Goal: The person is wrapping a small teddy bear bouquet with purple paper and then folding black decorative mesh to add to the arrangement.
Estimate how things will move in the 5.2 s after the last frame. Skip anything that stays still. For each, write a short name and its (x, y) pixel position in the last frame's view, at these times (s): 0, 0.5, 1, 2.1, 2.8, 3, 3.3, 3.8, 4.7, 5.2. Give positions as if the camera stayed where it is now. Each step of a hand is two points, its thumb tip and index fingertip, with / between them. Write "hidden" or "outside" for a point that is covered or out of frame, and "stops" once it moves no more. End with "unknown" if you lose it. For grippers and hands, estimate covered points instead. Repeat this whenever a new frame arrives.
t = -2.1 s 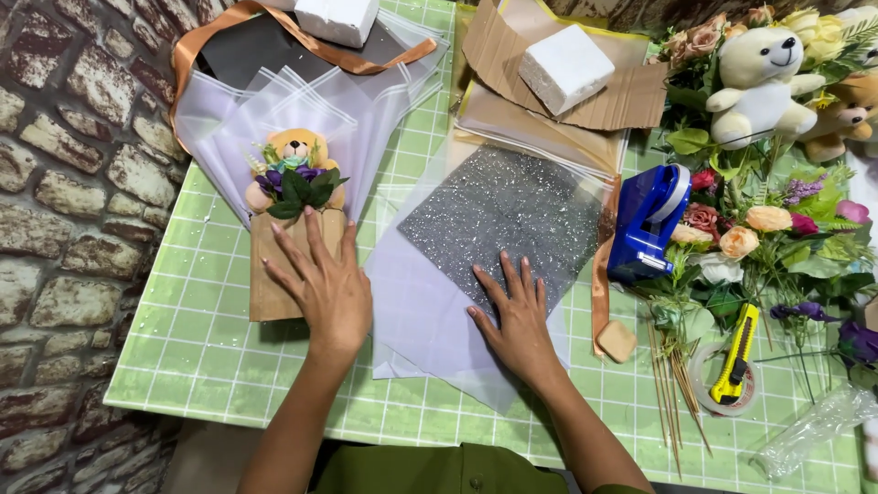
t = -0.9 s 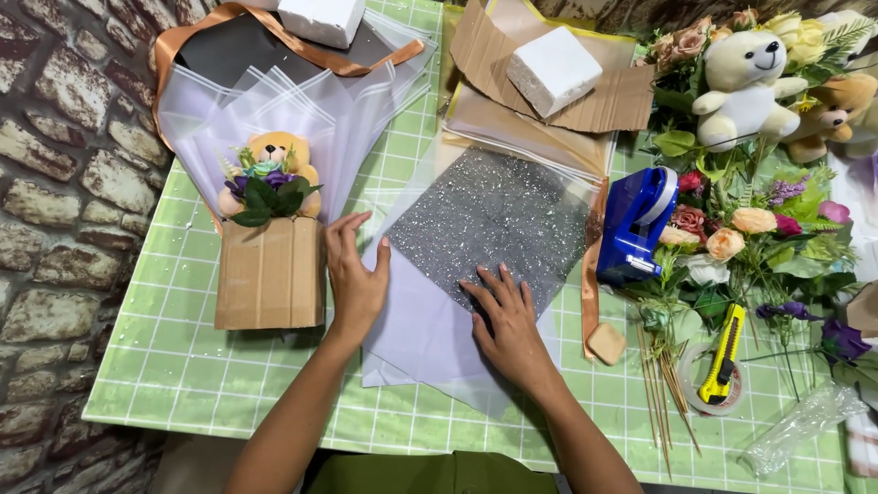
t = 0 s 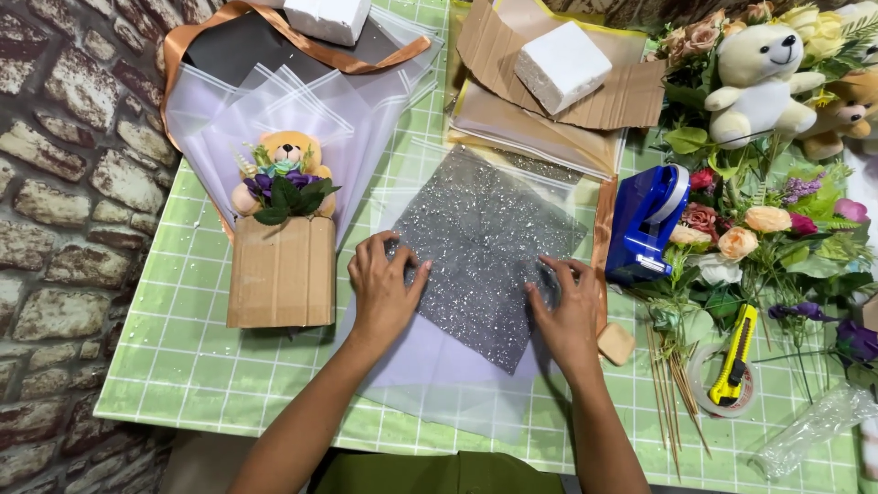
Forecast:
black glitter mesh: (488, 255) (482, 253) (481, 254) (475, 254) (479, 255) (480, 256) (481, 259) (478, 257) (479, 236) (481, 232)
left hand: (425, 263)/(412, 269) (420, 266)/(396, 243) (415, 267)/(412, 249) (380, 258)/(403, 241) (387, 271)/(406, 251) (397, 270)/(417, 255) (405, 269)/(419, 267) (399, 271)/(417, 263) (408, 258)/(406, 261) (402, 254)/(399, 261)
right hand: (531, 288)/(541, 259) (532, 288)/(543, 261) (544, 281)/(554, 245) (565, 279)/(552, 252) (548, 292)/(535, 280) (549, 291)/(538, 281) (551, 292)/(538, 280) (560, 298)/(540, 285) (557, 289)/(546, 284) (551, 277)/(550, 285)

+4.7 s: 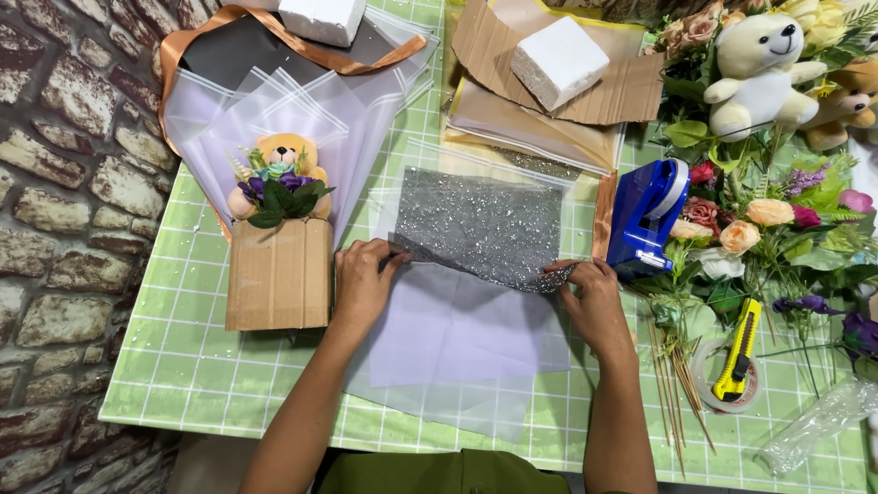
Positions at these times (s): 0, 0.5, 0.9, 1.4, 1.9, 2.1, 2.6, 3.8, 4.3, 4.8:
black glitter mesh: (477, 233) (480, 229) (479, 231) (477, 235) (478, 237) (477, 238) (474, 239) (454, 259) stops
left hand: (407, 257)/(405, 260) (401, 252)/(398, 260) (402, 251)/(395, 262) (404, 250)/(397, 257) (402, 252)/(394, 255) (398, 256)/(393, 240) (465, 287)/(482, 270) (488, 328)/(490, 287) (496, 340)/(500, 293) (495, 347)/(501, 297)
right hand: (558, 285)/(546, 280) (550, 273)/(550, 281) (549, 272)/(553, 284) (549, 274)/(554, 283) (552, 272)/(559, 286) (544, 276)/(559, 288) (543, 275)/(558, 288) (525, 286)/(539, 276) (531, 278)/(530, 283) (535, 280)/(542, 269)

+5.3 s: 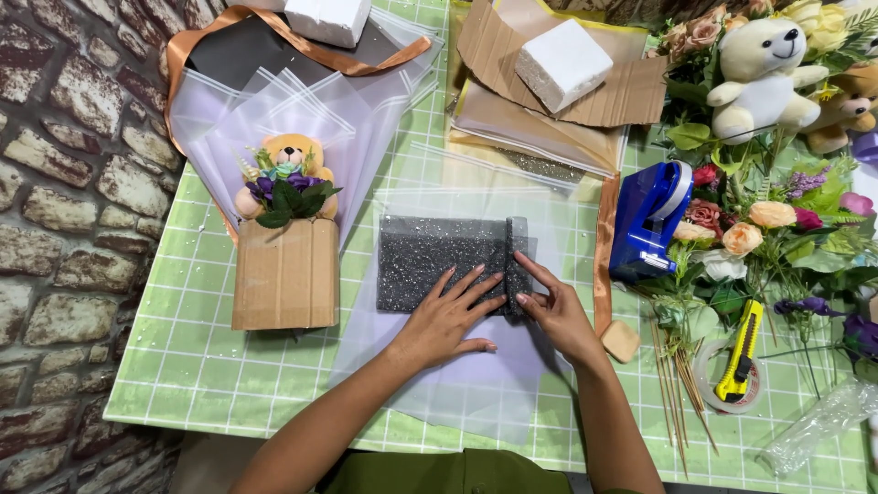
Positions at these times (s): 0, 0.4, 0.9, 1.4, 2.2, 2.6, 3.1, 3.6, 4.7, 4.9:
black glitter mesh: (456, 265) (452, 265) (446, 264) (444, 264) (479, 246) (463, 250) (462, 254) (457, 241) stops
left hand: (499, 350)/(506, 299) (498, 348)/(498, 298) (501, 347)/(498, 293) (501, 346)/(492, 293) (481, 299)/(482, 317) (464, 292)/(456, 277) (460, 310)/(449, 307) (486, 273)/(472, 268) (479, 253)/(479, 284) (484, 245)/(482, 276)
right hand: (513, 297)/(514, 246) (507, 301)/(507, 247) (504, 302)/(503, 251) (500, 294)/(508, 292) (517, 285)/(525, 263) (493, 295)/(506, 260) (510, 286)/(513, 270) (506, 277)/(519, 234) (500, 267)/(514, 225) (499, 267)/(507, 230)

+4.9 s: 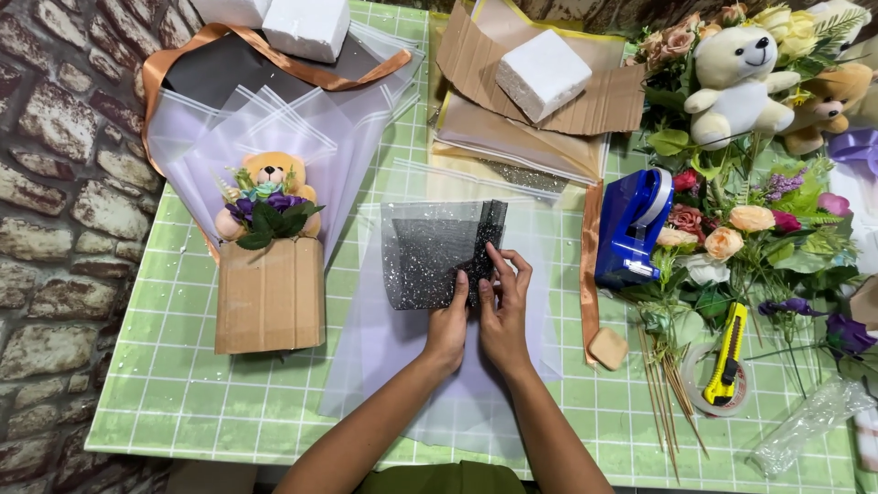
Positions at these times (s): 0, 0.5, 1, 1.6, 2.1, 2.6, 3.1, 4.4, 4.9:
black glitter mesh: (442, 255) (450, 254) (457, 254) (460, 255) (469, 253) (471, 253) (485, 255) (496, 260) (496, 257)
left hand: (467, 259)/(468, 288) (477, 270)/(471, 282) (462, 272)/(443, 262) (469, 278)/(456, 264) (469, 274)/(470, 266) (482, 273)/(469, 283) (476, 271)/(467, 267) (462, 264)/(460, 262) (461, 290)/(460, 263)
right hand: (484, 280)/(490, 243) (493, 275)/(503, 239) (483, 276)/(507, 235) (478, 284)/(501, 243) (491, 279)/(510, 238) (492, 276)/(508, 237) (484, 285)/(509, 252) (481, 272)/(498, 259) (491, 270)/(500, 261)

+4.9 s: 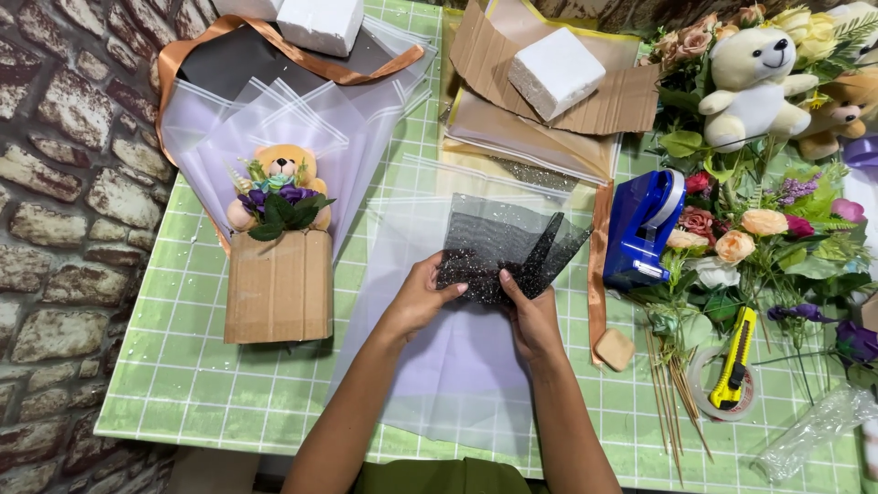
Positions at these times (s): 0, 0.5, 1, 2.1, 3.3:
left hand: (469, 286)/(469, 259) (466, 272)/(470, 288) (490, 269)/(490, 285) (467, 267)/(462, 266) (469, 261)/(461, 293)
right hand: (500, 267)/(509, 258) (491, 269)/(500, 263) stops

